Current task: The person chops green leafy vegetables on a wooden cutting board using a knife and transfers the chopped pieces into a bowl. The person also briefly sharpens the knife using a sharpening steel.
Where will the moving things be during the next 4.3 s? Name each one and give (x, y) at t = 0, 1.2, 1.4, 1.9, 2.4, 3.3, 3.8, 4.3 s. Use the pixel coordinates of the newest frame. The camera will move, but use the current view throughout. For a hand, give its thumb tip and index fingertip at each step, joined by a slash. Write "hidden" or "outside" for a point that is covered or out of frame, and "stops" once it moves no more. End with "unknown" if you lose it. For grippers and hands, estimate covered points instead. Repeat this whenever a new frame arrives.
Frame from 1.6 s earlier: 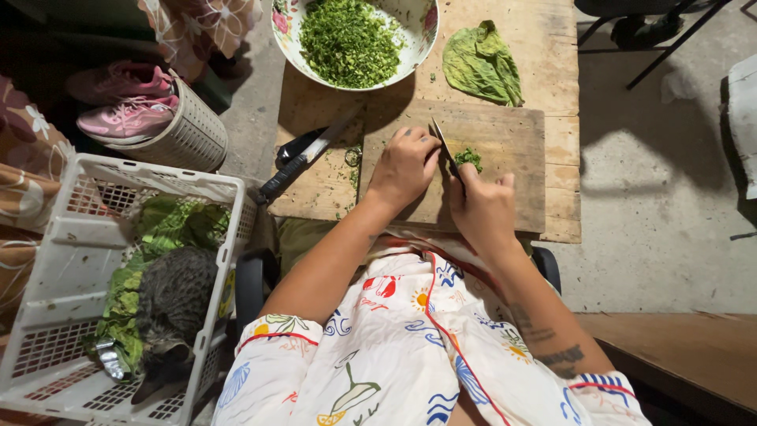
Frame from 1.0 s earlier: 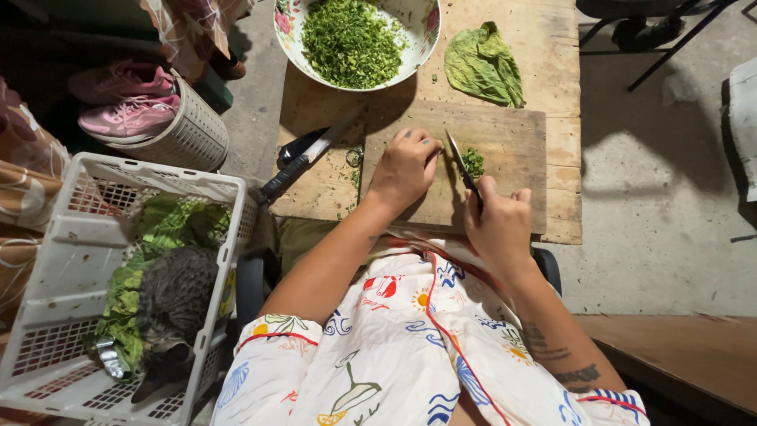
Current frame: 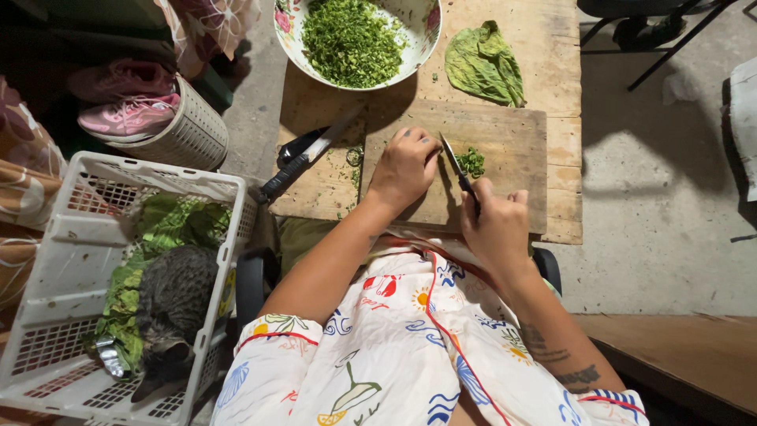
small black-handled knife: (459, 172) (453, 174) (444, 155) (457, 163) (445, 153) (453, 172) (440, 150) (454, 174)
right hand: (464, 195)/(475, 198) (458, 197)/(469, 197) (450, 182)/(458, 186) (461, 191)/(468, 190) (451, 181)/(461, 185) (459, 198)/(468, 196) (447, 176)/(455, 178) (459, 199)/(468, 197)

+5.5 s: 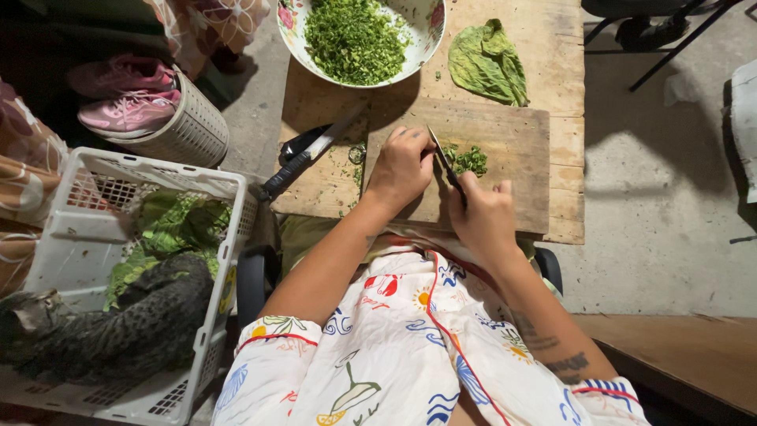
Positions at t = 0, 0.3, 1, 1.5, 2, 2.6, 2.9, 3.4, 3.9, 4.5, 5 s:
small black-handled knife: (446, 163) (438, 149) (450, 172) (438, 155) (471, 173) (507, 169) (510, 173) (497, 172) (484, 166) stops
pile of chopped greens: (468, 160) (468, 160) (468, 160) (468, 160) (468, 160) (471, 154) (427, 153) (396, 153) stops
left hand: (429, 154)/(428, 150) (429, 153)/(429, 151) (423, 153)/(428, 148) (421, 153)/(426, 147) (425, 153)/(428, 143) (467, 159)/(459, 148) (423, 150)/(420, 145) (471, 172)/(458, 153) (473, 154)/(470, 148) (460, 155)/(468, 150) (455, 154)/(462, 149)
right hand: (452, 190)/(460, 189) (446, 176)/(453, 174) (458, 198)/(463, 192) (444, 179)/(452, 181) (478, 202)/(485, 195) (509, 197)/(517, 192) (514, 197)/(520, 194) (501, 194)/(508, 191) (484, 189)/(491, 182) (484, 190)/(490, 187) (485, 190)/(492, 189)

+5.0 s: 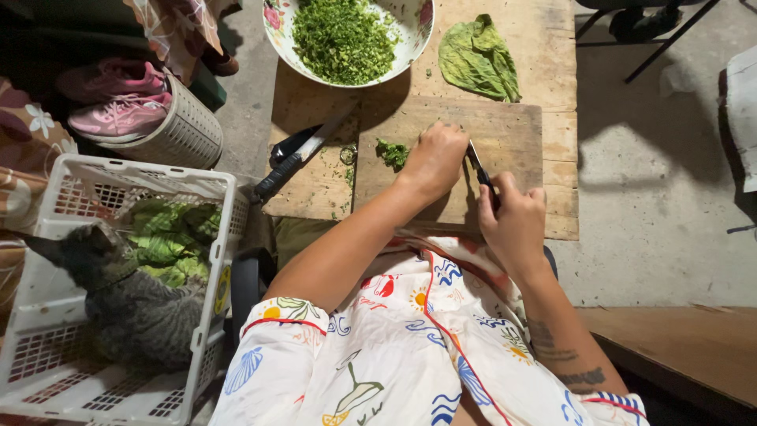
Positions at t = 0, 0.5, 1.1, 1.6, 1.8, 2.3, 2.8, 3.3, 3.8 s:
small black-handled knife: (479, 168) (472, 156) (471, 157) (467, 156) (475, 166) (471, 161) (465, 157) (463, 160) (466, 168)
pile of chopped greens: (393, 154) (393, 154) (393, 154) (393, 154) (393, 154) (393, 154) (393, 154) (393, 154) (407, 159)
left hand: (452, 153)/(459, 148) (456, 151)/(458, 149) (455, 151)/(457, 149) (455, 150)/(455, 149) (456, 153)/(456, 148) (455, 151)/(456, 148) (451, 150)/(453, 146) (450, 150)/(453, 148) (418, 153)/(421, 133)
right hand: (482, 189)/(488, 187) (475, 178)/(484, 176) (472, 177)/(480, 174) (467, 177)/(477, 181) (477, 185)/(484, 185) (473, 182)/(481, 178) (467, 179)/(476, 180) (464, 184)/(473, 186) (473, 195)/(481, 190)

